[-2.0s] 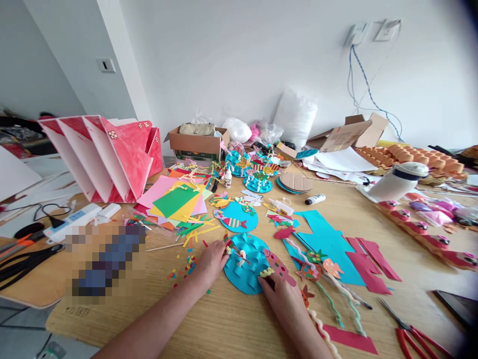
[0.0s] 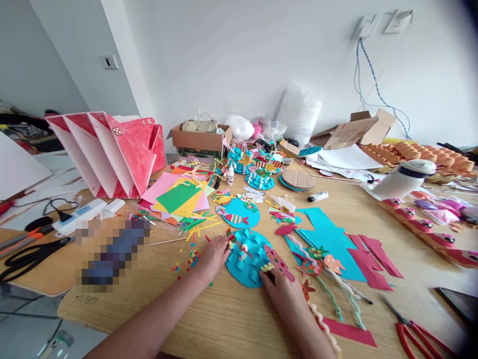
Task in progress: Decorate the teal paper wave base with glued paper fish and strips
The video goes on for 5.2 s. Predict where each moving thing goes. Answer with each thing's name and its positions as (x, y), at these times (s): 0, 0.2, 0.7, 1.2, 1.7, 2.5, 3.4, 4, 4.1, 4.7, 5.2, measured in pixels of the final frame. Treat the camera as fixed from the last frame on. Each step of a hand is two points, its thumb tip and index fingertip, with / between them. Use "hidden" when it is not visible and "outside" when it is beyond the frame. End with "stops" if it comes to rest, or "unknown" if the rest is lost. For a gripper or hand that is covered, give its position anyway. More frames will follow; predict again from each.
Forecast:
dark pink spotted paper fish on yellow folded strip: (279, 263) (279, 263) (278, 265) (277, 262) (280, 265) (283, 270) (261, 266) (264, 277) (261, 270) (269, 267) (273, 272)
right hand: (265, 270)/(262, 273) (265, 271)/(261, 270) (265, 271)/(260, 269) (264, 272)/(261, 275) (265, 272)/(261, 270) (266, 272)/(264, 269) (262, 271)/(260, 280) (264, 274)/(263, 283) (264, 275)/(264, 283) (265, 273)/(267, 280) (265, 271)/(268, 280)

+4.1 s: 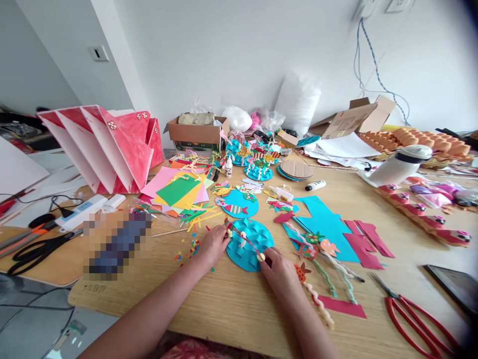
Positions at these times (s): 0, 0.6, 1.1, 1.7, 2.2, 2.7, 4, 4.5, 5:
dark pink spotted paper fish on yellow folded strip: (260, 255) (268, 253) stops

